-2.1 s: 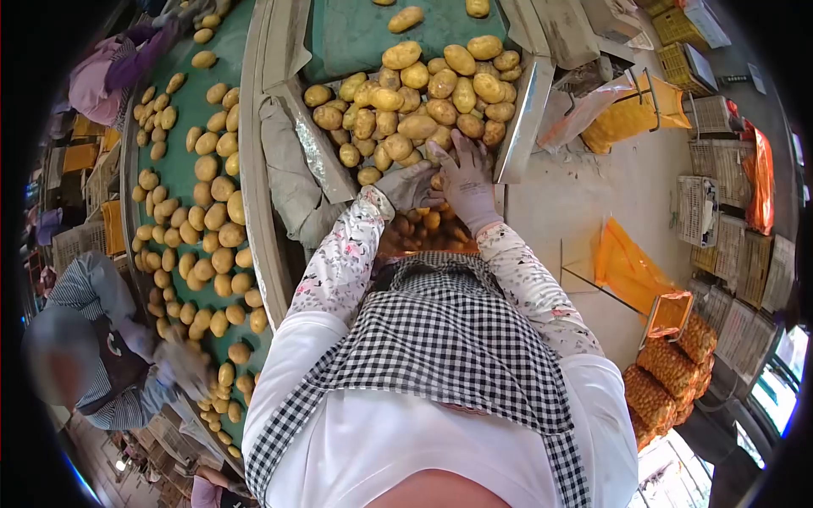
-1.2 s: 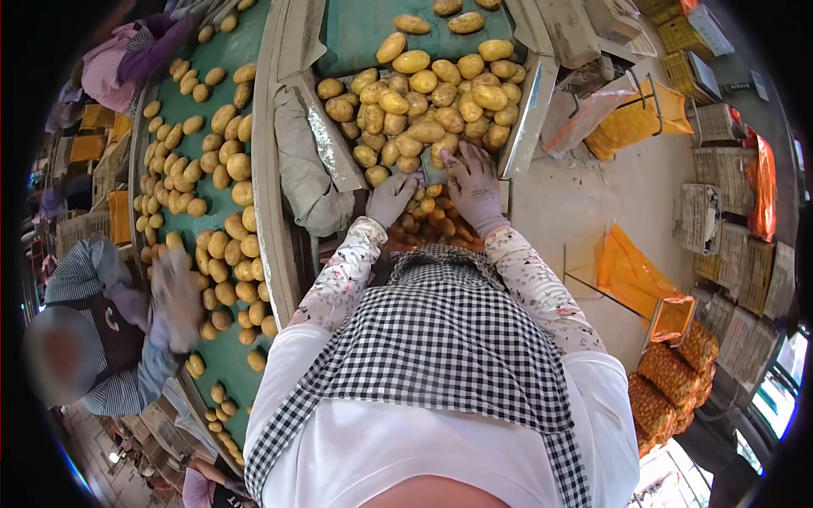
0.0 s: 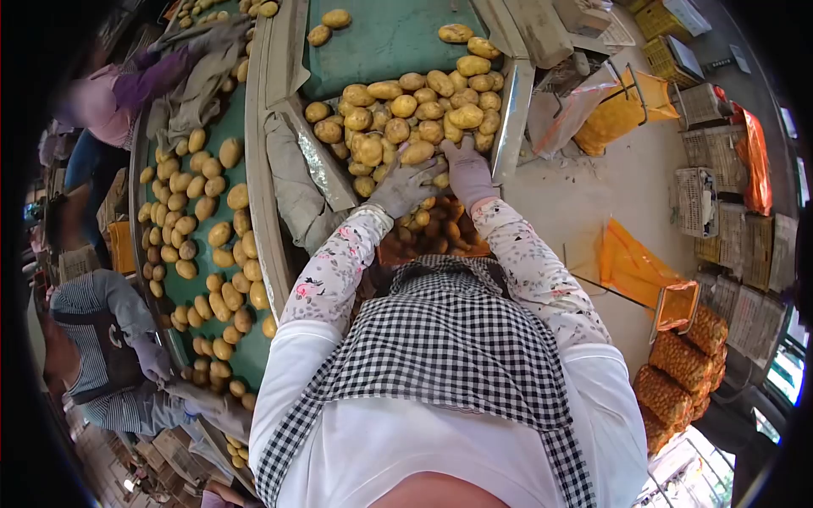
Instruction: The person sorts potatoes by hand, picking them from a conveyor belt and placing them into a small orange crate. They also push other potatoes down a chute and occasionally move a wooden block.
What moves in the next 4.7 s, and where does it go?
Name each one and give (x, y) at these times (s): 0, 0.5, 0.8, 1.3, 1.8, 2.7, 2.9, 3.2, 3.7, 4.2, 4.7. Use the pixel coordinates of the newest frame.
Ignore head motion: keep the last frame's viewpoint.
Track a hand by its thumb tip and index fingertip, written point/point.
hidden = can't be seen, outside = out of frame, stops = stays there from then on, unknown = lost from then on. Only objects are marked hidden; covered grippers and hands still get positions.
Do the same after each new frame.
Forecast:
left hand: (423, 197)/(441, 191) (423, 200)/(442, 192) (425, 200)/(440, 192) (425, 197)/(447, 188) (425, 199)/(442, 191) (415, 211)/(430, 190) stops
right hand: (451, 159)/(445, 149) (450, 162)/(450, 157) (451, 167)/(450, 156) (638, 102)/(670, 104) (424, 146)/(421, 120) (449, 211)/(452, 183) (450, 210)/(450, 184) (441, 197)/(443, 174) (431, 153)/(426, 124) (425, 150)/(436, 118) (422, 149)/(434, 111)

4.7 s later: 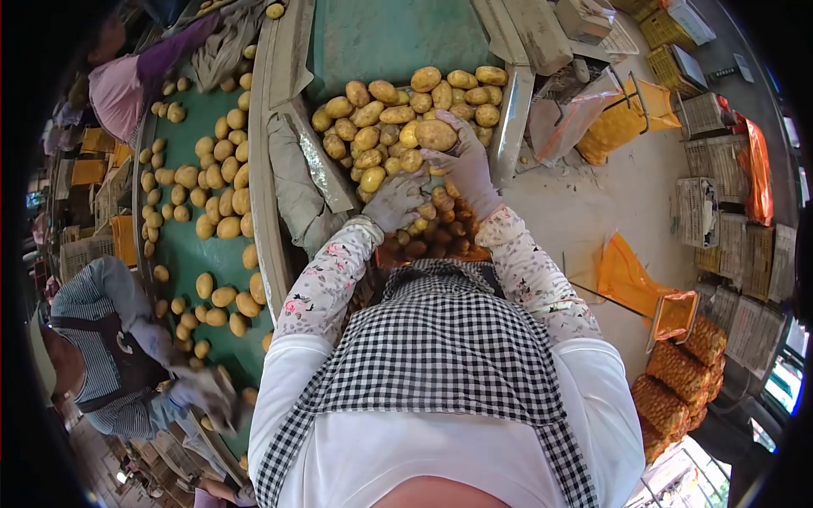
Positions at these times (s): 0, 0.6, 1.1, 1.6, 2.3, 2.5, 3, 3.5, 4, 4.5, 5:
left hand: (416, 218)/(426, 200) (416, 216)/(428, 199) (413, 216)/(427, 198) (408, 211)/(425, 190) (407, 218)/(424, 203) (412, 217)/(426, 204) (414, 211)/(428, 201) (403, 214)/(429, 204) (417, 202)/(426, 184) (414, 202)/(420, 186) (428, 202)/(448, 184)
right hand: (421, 154)/(434, 117) (663, 114)/(665, 114) (436, 195)/(431, 203) (421, 205)/(421, 185) (428, 192)/(439, 162) (423, 176)/(438, 147) (394, 133)/(406, 113) (432, 175)/(431, 149) (436, 159)/(443, 127) (436, 178)/(431, 161) (451, 143)/(462, 126)

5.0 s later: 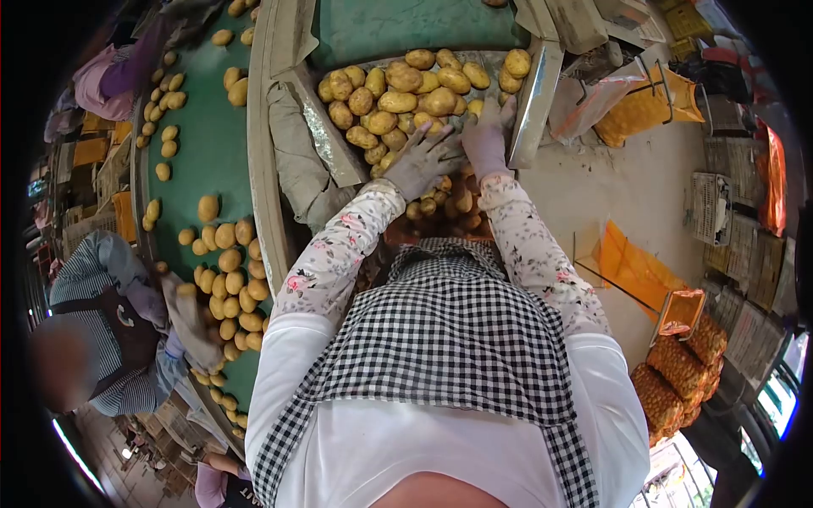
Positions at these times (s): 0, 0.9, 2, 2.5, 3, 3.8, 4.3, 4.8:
left hand: (441, 178)/(463, 160) (452, 175)/(470, 160) (443, 176)/(461, 168) (437, 176)/(464, 160) (430, 145)/(447, 137) (433, 169)/(439, 154) (419, 190)/(433, 178) (423, 164)/(430, 141)
right hand: (467, 117)/(480, 100) (520, 93)/(539, 74) (485, 110)/(485, 107) (464, 157)/(465, 149) (403, 182)/(407, 178) (341, 109)/(329, 73) (424, 144)/(424, 123) (455, 108)/(462, 85)

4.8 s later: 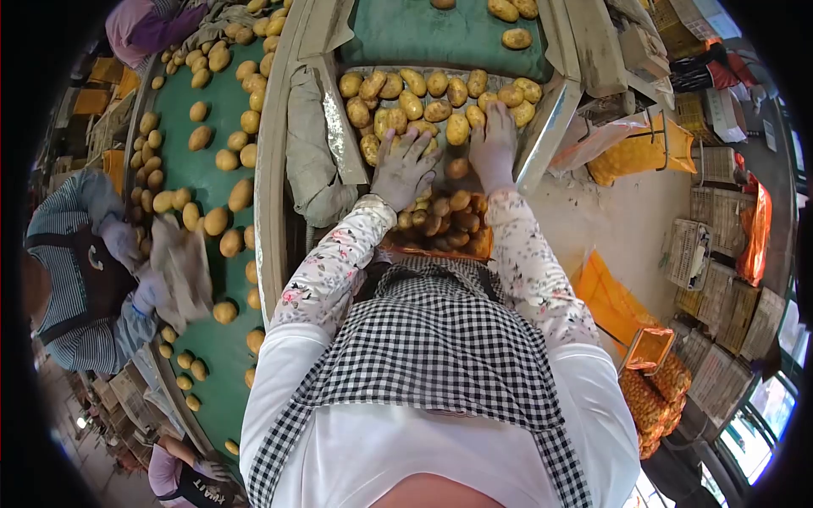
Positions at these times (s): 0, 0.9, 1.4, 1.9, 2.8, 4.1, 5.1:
left hand: (430, 176)/(441, 155) (435, 186)/(438, 172) (444, 194)/(463, 177) (431, 184)/(446, 173) (448, 175)/(451, 163) (430, 189)/(443, 176) (410, 187)/(428, 170)
right hand: (470, 127)/(482, 106) (390, 138)/(388, 123) (436, 217)/(425, 205) (457, 178)/(459, 158) (400, 132)/(411, 91) (394, 109)/(387, 78) (444, 176)/(452, 150)

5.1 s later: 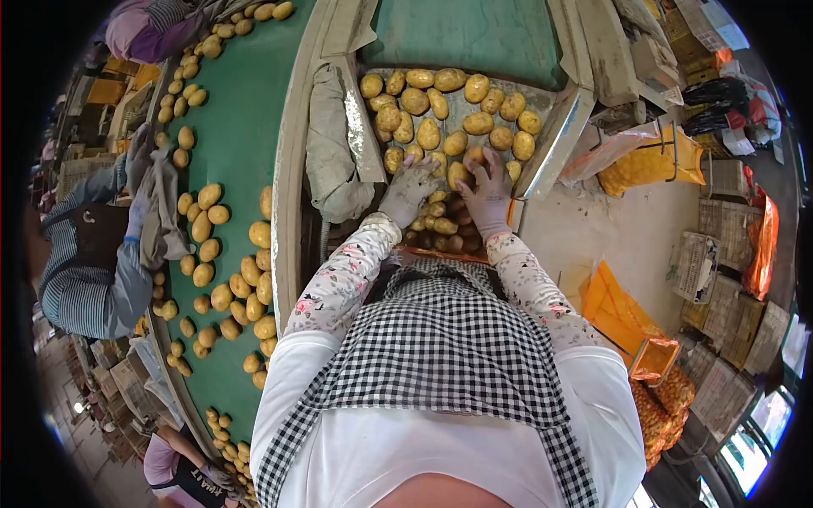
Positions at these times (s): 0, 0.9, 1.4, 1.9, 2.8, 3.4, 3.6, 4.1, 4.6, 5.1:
oval yellow potato: hidden hidden (383, 106) (383, 106) (383, 106) (381, 94) (408, 94) (434, 100) hidden hidden
left hand: (424, 193)/(442, 178) (443, 185)/(444, 151) (436, 207)/(438, 184) (450, 178)/(459, 152) (457, 175)/(469, 159) (448, 187)/(456, 167) (447, 193)/(457, 177) (447, 194)/(457, 180) (440, 169)/(459, 150) (437, 189)/(449, 162)
right hand: (458, 183)/(467, 158) (444, 145)/(441, 121) (419, 140)/(414, 128) (487, 118)/(503, 98) (451, 95)/(464, 81) (374, 95)/(374, 88) (431, 77)/(395, 79) (421, 128)/(445, 53) (483, 114)/(499, 92) (467, 162)/(480, 134)

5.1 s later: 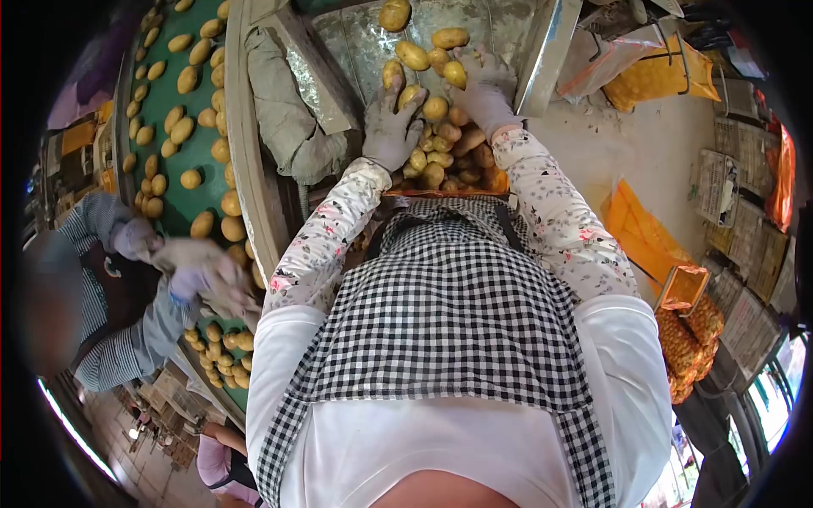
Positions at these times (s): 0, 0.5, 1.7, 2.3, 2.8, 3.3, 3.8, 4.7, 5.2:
plump yellow potato: hidden hidden hidden hidden hidden (451, 152) (433, 76) hidden hidden
left hand: (418, 123)/(424, 91) (441, 110)/(457, 95) (452, 109)/(462, 91) (456, 110)/(458, 101) (456, 110)/(458, 101) (452, 110)/(454, 102) (450, 105)/(455, 93) (407, 125)/(424, 103) (412, 115)/(427, 97)
right hand: (447, 88)/(455, 55) (478, 141)/(480, 121) (442, 194)/(447, 174) (413, 195)/(415, 176) (434, 180)/(439, 168) (458, 150)/(442, 149) (447, 94)/(430, 81) (445, 130)/(441, 106) (467, 169)/(459, 156)

